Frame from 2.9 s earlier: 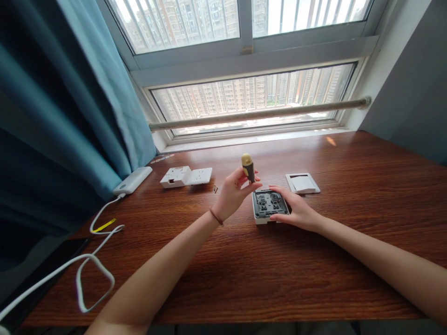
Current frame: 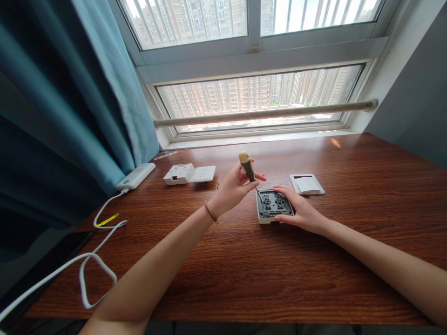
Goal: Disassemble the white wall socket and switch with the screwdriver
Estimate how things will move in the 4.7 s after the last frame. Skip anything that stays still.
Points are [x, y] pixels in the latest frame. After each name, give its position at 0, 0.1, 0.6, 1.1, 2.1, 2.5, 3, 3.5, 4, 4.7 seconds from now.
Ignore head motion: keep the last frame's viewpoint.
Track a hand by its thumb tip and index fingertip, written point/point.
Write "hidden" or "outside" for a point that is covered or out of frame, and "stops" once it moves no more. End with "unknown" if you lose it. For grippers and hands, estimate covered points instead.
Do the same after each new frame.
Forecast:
yellow and gray screwdriver: [248, 169] [244, 172] [242, 176] [238, 173] [244, 171] [250, 175] [250, 173] [260, 186] [258, 169] [245, 167]
left hand: [262, 184]/[258, 165] [263, 186]/[257, 170] [263, 188]/[265, 174] [259, 183]/[263, 171] [261, 184]/[258, 172] [265, 189]/[260, 183] [267, 188]/[267, 174] [273, 196]/[268, 188] [265, 185]/[269, 181] [259, 181]/[260, 171]

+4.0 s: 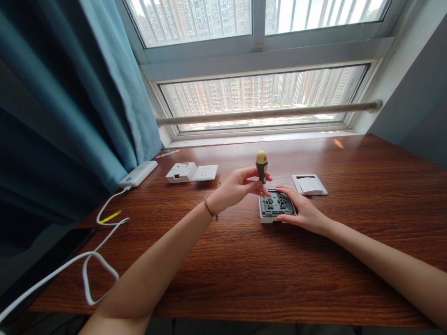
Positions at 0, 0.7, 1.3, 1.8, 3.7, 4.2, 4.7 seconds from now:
yellow and gray screwdriver: [262, 168] [249, 166] [249, 167] [245, 175] [249, 175] [248, 174] [237, 164]
left hand: [270, 184]/[273, 180] [263, 180]/[263, 170] [263, 180]/[263, 167] [269, 186]/[263, 183] [269, 187]/[254, 190] [269, 187]/[252, 190] [251, 178]/[248, 180]

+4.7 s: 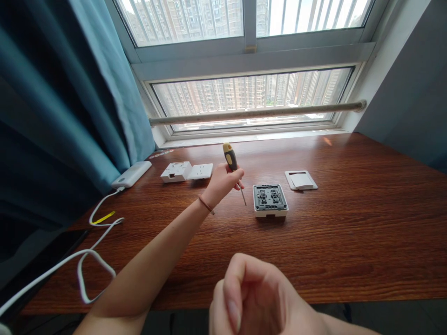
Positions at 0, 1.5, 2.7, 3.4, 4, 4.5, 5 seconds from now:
yellow and gray screwdriver: [231, 161] [249, 180] [221, 173] [282, 162] [298, 155] [293, 157] [296, 158]
left hand: [244, 174]/[242, 177] [260, 196]/[258, 194] [221, 183]/[218, 183] [264, 188]/[268, 173] [272, 216]/[269, 184] stops

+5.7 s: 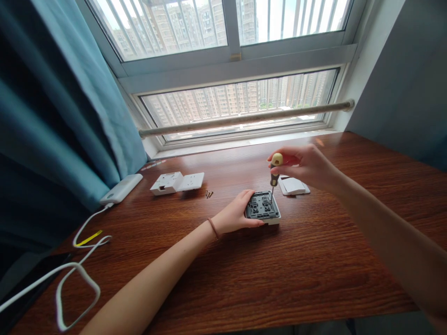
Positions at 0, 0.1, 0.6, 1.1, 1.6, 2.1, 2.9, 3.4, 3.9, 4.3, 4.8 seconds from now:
yellow and gray screwdriver: [275, 171] [274, 174] [276, 165] [280, 166] [278, 163] [278, 165] [277, 165] [278, 166] [278, 166] [279, 164] [279, 163]
right hand: [272, 173]/[271, 165] [277, 177]/[265, 164] [273, 161]/[269, 149] [277, 157]/[274, 150] [282, 156]/[274, 145] [274, 157]/[274, 149] [277, 155]/[272, 147] [275, 156]/[275, 148] [277, 153]/[274, 148] [281, 150]/[276, 144] [279, 149]/[276, 141]

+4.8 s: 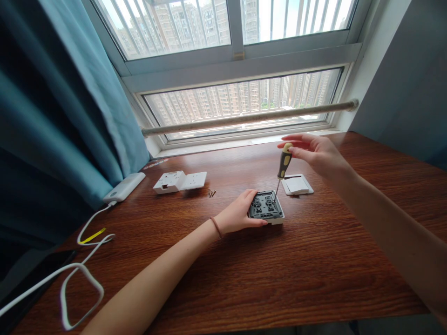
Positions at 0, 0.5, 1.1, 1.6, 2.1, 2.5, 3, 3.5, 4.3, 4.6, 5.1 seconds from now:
right hand: [285, 148]/[281, 140] [288, 144]/[283, 141] [285, 151]/[283, 144] [286, 147]/[284, 143] [285, 148]/[281, 143] [286, 148]/[283, 141] [286, 146]/[280, 141] [287, 148]/[283, 143] [285, 149]/[282, 141] [283, 152]/[283, 143] [280, 156]/[284, 150]

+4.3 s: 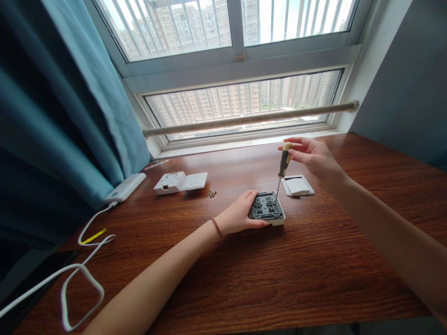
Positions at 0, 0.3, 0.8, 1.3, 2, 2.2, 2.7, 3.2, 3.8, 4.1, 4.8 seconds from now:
right hand: [285, 150]/[283, 142] [284, 153]/[284, 144] [281, 157]/[284, 151] [280, 158]/[282, 149] [279, 161]/[285, 150] [283, 155]/[283, 141] [282, 158]/[286, 142] [283, 159]/[286, 145] [281, 159]/[282, 140] [280, 158]/[283, 147] [278, 159]/[286, 146]

